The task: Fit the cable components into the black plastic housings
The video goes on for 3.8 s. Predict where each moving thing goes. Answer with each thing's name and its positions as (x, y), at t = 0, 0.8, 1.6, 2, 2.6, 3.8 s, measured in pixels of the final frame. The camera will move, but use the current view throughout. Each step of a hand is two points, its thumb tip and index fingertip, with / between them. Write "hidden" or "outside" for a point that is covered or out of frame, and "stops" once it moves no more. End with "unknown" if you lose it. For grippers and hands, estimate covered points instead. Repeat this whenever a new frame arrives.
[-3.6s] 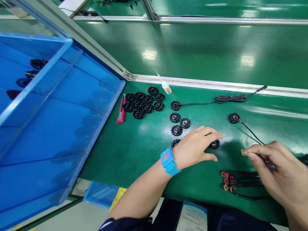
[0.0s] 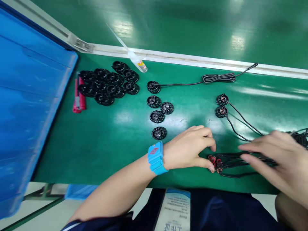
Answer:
screwdriver with dark blue handle: hidden hidden (253, 152) (257, 165) (260, 165) (276, 130)
round black plastic housing: (154, 101) (154, 101) (154, 101) (154, 101) (154, 101) (213, 136)
black cable with red coil: (213, 159) (218, 144) (224, 142) (229, 147) (230, 150) (221, 139)
left hand: (217, 174)/(214, 153) (223, 154)/(222, 147) (229, 152)/(224, 143) (233, 162)/(225, 147) (233, 161)/(218, 137) (208, 137)/(222, 127)
right hand: (240, 160)/(236, 152) (235, 151)/(233, 150) (232, 149)/(233, 141) (231, 149)/(231, 140) (234, 151)/(233, 151) (231, 143)/(227, 141)

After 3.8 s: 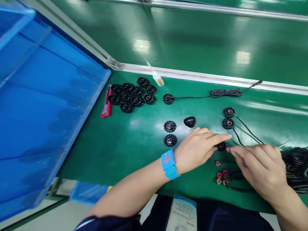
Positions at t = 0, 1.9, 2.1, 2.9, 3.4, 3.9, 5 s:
screwdriver with dark blue handle: (283, 144) (264, 156) (257, 154) (252, 156) (263, 157) (275, 159) (265, 168)
round black plastic housing: (220, 146) (225, 145) (223, 145) (226, 146) (225, 131) stops
black cable with red coil: (229, 149) (227, 147) (225, 146) (226, 137) (227, 132) stops
black cable with copper coil: (218, 163) (218, 163) (218, 163) (218, 163) (218, 163) (221, 156) (234, 157)
left hand: (215, 147)/(229, 138) (225, 150)/(228, 154) (225, 150)/(228, 152) (224, 149)/(228, 147) (227, 147)/(223, 141) (224, 159)/(226, 160) (235, 167)/(229, 156)
right hand: (239, 154)/(234, 151) (263, 167)/(254, 152) (258, 167)/(258, 149) (245, 162)/(253, 172) unknown

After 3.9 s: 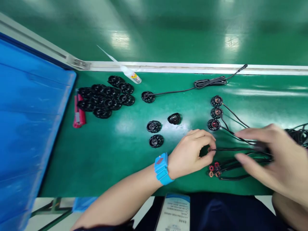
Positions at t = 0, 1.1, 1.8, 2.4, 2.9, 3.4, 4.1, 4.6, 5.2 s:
screwdriver with dark blue handle: (261, 148) (249, 159) (254, 173) (256, 165) (273, 157) hidden hidden (243, 160) (225, 158)
round black plastic housing: (174, 119) (174, 119) (174, 119) (174, 119) (174, 119) (180, 123) (193, 131) (197, 142) (212, 145)
black cable with copper coil: (210, 150) (219, 152) (220, 154) (220, 156) (240, 152) outside (246, 141) (218, 148) (212, 148)
left hand: (213, 152)/(215, 154) (221, 162)/(214, 151) (221, 160)/(215, 152) (224, 168)/(220, 160) (211, 148)/(207, 134) (174, 127)/(177, 121) (194, 133)/(192, 121) (202, 157)/(202, 133) (215, 155)/(213, 143)
right hand: (235, 154)/(234, 141) (229, 153)/(226, 152) (229, 154)/(222, 148) (228, 156)/(224, 155) (242, 153)/(243, 152) (307, 121)/(298, 135) unknown

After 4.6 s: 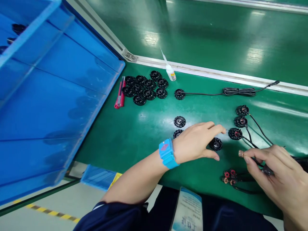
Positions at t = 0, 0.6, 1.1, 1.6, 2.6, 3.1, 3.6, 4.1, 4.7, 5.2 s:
screwdriver with dark blue handle: (268, 171) (245, 166) (248, 167) (294, 178) hidden hidden outside outside outside outside
round black plastic housing: (216, 144) (229, 151) (232, 153) hidden hidden hidden hidden hidden hidden hidden
black cable with copper coil: (242, 153) (233, 153) (234, 155) (256, 162) (261, 165) (258, 165) (260, 165) (265, 166) (267, 167) (258, 161)
left hand: (219, 160)/(222, 136) (231, 161)/(231, 149) (234, 162)/(234, 149) (257, 176)/(255, 160) (264, 173)/(247, 165) (262, 174)/(243, 164) (262, 174)/(246, 164) (263, 174)/(259, 167) (265, 174)/(264, 166) (262, 169)/(247, 161)
right hand: (246, 156)/(246, 157) (236, 157)/(235, 154) (238, 160)/(238, 156) (260, 165)/(259, 165) unknown

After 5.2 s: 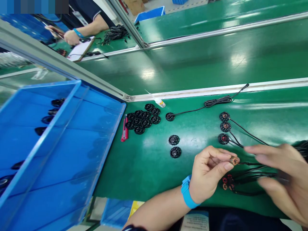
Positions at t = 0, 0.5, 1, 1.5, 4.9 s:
screwdriver with dark blue handle: (283, 178) (273, 192) (268, 200) (243, 170) hidden
black cable with copper coil: (234, 160) (234, 164) (239, 171) (229, 158) (228, 158)
left hand: (236, 166)/(227, 163) (237, 170)/(229, 165) (239, 180)/(228, 156) (227, 172)/(226, 152) (229, 164)/(229, 152)
right hand: (256, 183)/(254, 167) (257, 174)/(243, 166) (264, 184)/(242, 176) (238, 162)/(229, 157) (244, 173)/(239, 161)

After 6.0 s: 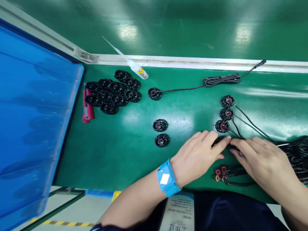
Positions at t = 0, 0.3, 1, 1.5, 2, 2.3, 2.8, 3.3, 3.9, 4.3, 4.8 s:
screwdriver with dark blue handle: (241, 154) (239, 154) (288, 175) (286, 180) (278, 188) (277, 194) (282, 201) (282, 190) (288, 192) (287, 189) (280, 183)
round black plastic housing: (220, 141) (219, 139) (180, 111) stops
black cable with copper coil: hidden hidden (237, 162) (238, 162) (240, 174) (240, 175) (239, 174) (241, 175) (244, 172) (245, 172) (241, 172)
left hand: (222, 154)/(228, 137) (222, 152)/(228, 137) (245, 178)/(238, 158) (244, 180)/(234, 158) (241, 185)/(235, 155) (243, 187)/(233, 148) (248, 193)/(243, 163) (246, 185)/(231, 169) (247, 188)/(245, 171) (251, 189)/(247, 175) (253, 191)/(243, 172)
right hand: (235, 149)/(233, 146) (237, 149)/(231, 144) (259, 168)/(258, 170) (256, 175)/(255, 171) (246, 185)/(247, 172) (243, 177)/(246, 175) (252, 181)/(249, 184) (251, 181)/(254, 175) (248, 175)/(245, 172) (249, 174)/(244, 171) (247, 172)/(246, 179)

